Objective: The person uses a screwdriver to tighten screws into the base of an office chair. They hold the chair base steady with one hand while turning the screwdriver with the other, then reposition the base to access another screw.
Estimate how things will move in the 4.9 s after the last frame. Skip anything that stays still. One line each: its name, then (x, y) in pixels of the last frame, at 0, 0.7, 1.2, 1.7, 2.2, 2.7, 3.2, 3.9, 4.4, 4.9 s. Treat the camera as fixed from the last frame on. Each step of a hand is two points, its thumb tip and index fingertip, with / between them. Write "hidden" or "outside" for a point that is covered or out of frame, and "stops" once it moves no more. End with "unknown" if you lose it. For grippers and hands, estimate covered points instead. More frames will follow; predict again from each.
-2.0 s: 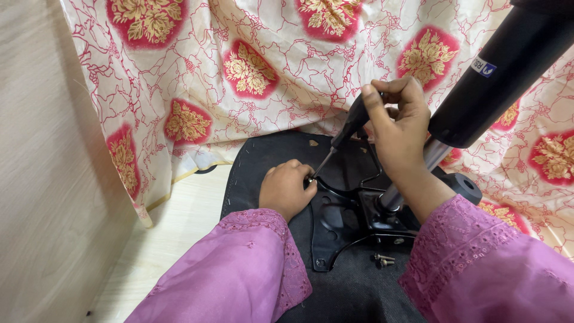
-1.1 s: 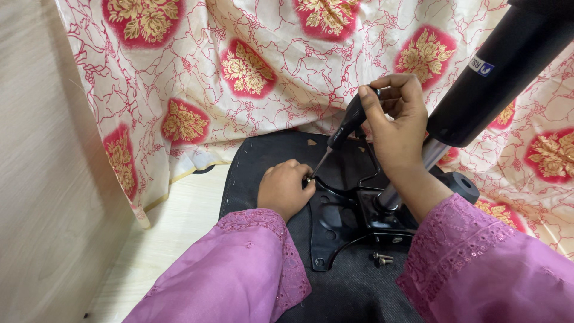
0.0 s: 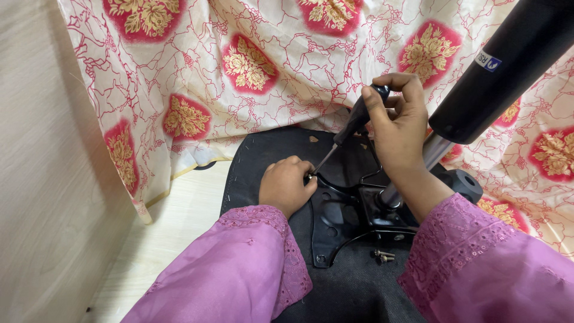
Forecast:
right hand: (369, 90)/(379, 82) (379, 99)/(376, 86) (373, 96)/(370, 82) (378, 93)/(372, 77) (376, 94)/(374, 83) (372, 91)/(366, 80) (369, 89)/(364, 77) (368, 90)/(374, 82) (360, 94)/(373, 82) (362, 92)/(377, 83)

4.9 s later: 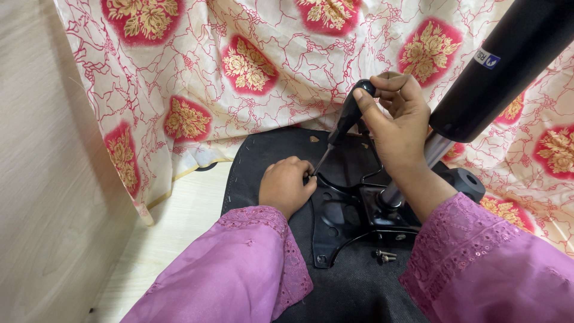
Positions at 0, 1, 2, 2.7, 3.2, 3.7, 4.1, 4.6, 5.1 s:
right hand: (359, 92)/(375, 83) (357, 95)/(364, 79) (352, 93)/(368, 83) (360, 91)/(366, 86) (365, 88)/(365, 85) (361, 93)/(360, 86) (372, 90)/(360, 78) (367, 87)/(359, 77) (367, 86)/(361, 72)

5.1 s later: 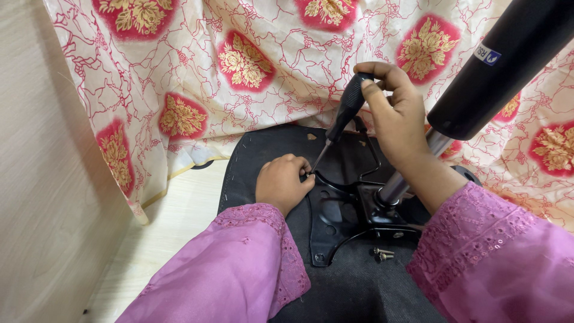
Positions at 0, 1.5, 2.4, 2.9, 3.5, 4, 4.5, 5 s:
right hand: (364, 81)/(358, 68) (367, 84)/(359, 73) (367, 87)/(359, 68) (369, 80)/(361, 70) (360, 83)/(364, 78) (359, 82)/(364, 74) (364, 79)/(366, 73) (369, 81)/(365, 60)

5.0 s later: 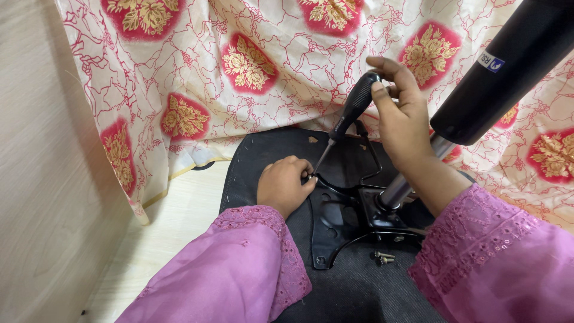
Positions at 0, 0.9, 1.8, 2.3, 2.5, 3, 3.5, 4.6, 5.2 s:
right hand: (373, 84)/(368, 64) (366, 88)/(366, 72) (370, 91)/(367, 70) (368, 93)/(367, 76) (367, 90)/(367, 72) (369, 90)/(368, 72) (366, 87)/(364, 67) (358, 88)/(359, 71) (358, 91)/(359, 71)

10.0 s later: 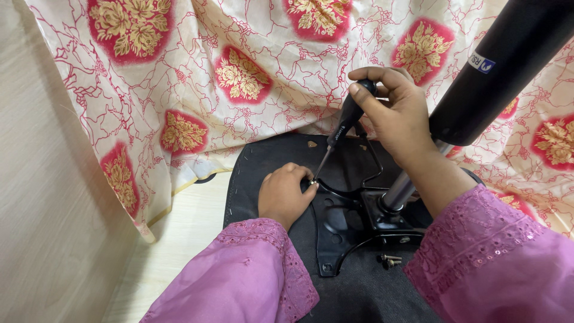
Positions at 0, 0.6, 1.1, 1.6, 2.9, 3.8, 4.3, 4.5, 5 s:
right hand: (354, 91)/(352, 78) (356, 92)/(353, 78) (357, 92)/(358, 77) (351, 96)/(355, 78) (358, 86)/(355, 68) (362, 79)/(360, 77) (362, 82)/(353, 74) (354, 88)/(351, 77) (366, 80)/(357, 89)

